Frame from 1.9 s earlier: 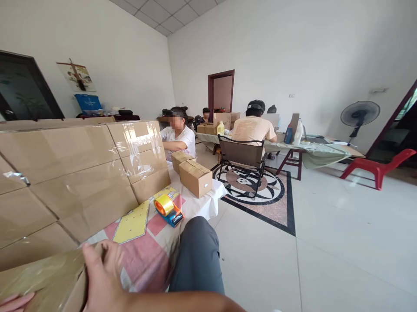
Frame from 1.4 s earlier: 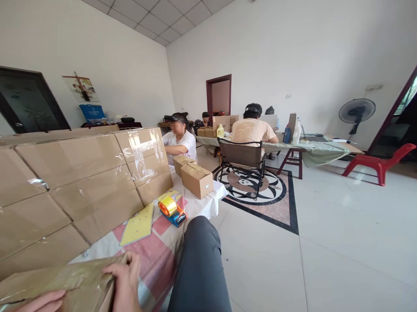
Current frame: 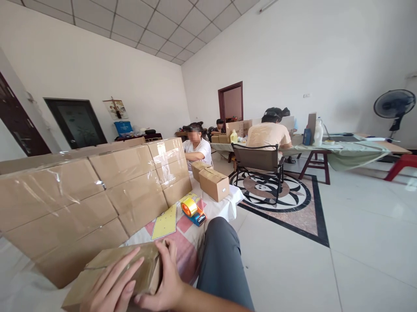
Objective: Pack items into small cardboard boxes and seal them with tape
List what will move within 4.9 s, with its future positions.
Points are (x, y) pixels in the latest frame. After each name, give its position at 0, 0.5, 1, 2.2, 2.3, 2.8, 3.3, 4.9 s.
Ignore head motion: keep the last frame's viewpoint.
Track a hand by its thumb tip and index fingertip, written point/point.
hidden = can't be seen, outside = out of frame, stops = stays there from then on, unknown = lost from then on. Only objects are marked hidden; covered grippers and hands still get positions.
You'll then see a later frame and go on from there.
taped small cardboard box: (116, 277) (118, 274) (120, 272) (116, 274) (117, 274) (125, 271) (130, 267) (123, 271)
left hand: (132, 281)/(143, 259) (135, 283)/(146, 263) (134, 282)/(146, 264) (132, 277)/(139, 276) (136, 267)/(143, 260) (133, 259)/(141, 247) (138, 259)/(149, 245) (141, 258)/(147, 243)
right hand: outside/(156, 244) outside/(159, 239) outside/(159, 239) (129, 307)/(155, 241) (131, 301)/(155, 241) (170, 239)/(167, 230) (170, 234)/(163, 245) (176, 226)/(172, 227)

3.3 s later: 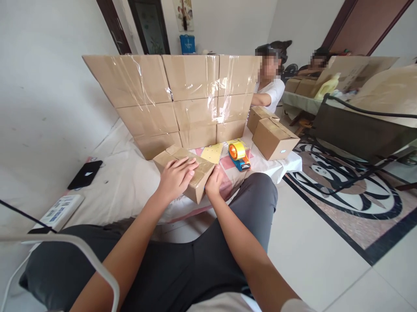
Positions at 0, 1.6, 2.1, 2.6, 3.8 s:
taped small cardboard box: (185, 172) (164, 175) (160, 178) (173, 174) (239, 189)
left hand: (192, 170)/(200, 164) (194, 170)/(199, 162) (194, 170)/(199, 162) (194, 172)/(199, 163) (166, 185)/(172, 172)
right hand: (218, 165)/(209, 170) (224, 161)/(220, 161) (228, 164)/(222, 162) (215, 167)/(211, 166) (254, 213)/(274, 188)

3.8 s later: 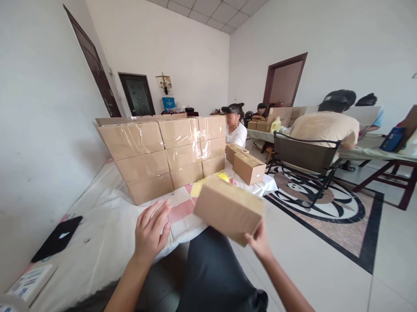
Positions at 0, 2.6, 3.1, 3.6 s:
taped small cardboard box: (228, 210) (249, 172) (244, 165) (244, 165)
left hand: (167, 220)/(173, 206) (156, 226)/(152, 233) (169, 233)/(168, 235) (172, 233)/(170, 239)
right hand: (246, 232)/(256, 205) (246, 169)/(252, 169) unknown

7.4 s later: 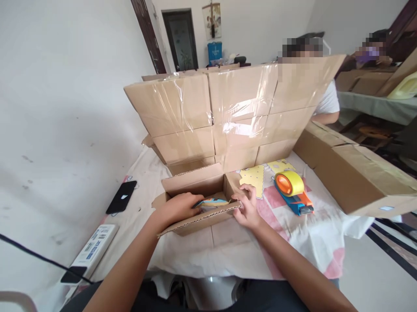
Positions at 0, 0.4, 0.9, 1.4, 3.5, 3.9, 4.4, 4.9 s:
open small cardboard box: (197, 205) (219, 213) (221, 215) (221, 208) (223, 209) (221, 207) (222, 208) (225, 213)
tape dispenser with yellow roll: (293, 192) (293, 192) (293, 192) (293, 192) hidden (271, 194) (272, 195) (285, 189)
left hand: (202, 209)/(204, 208) (204, 198)/(204, 194) (192, 218)/(193, 208) (194, 206)/(189, 181) (220, 217)/(214, 198) (217, 213)/(214, 196) (216, 214)/(218, 197) (226, 230)/(229, 219)
right hand: (235, 204)/(232, 198) (261, 210)/(263, 211) (249, 214)/(248, 204) (251, 200)/(247, 175) unknown

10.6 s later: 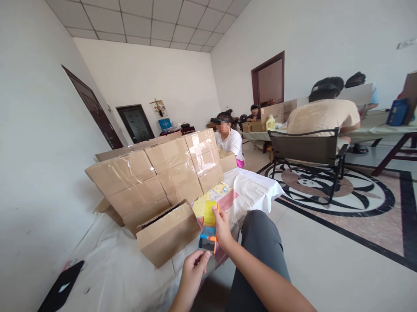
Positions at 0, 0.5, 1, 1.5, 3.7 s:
tape dispenser with yellow roll: (209, 227) (209, 227) (209, 228) (209, 228) (203, 238)
left hand: (210, 250)/(209, 264) (210, 251)/(209, 265) (212, 253)/(211, 261) (212, 253)/(210, 263) (210, 257)/(215, 272)

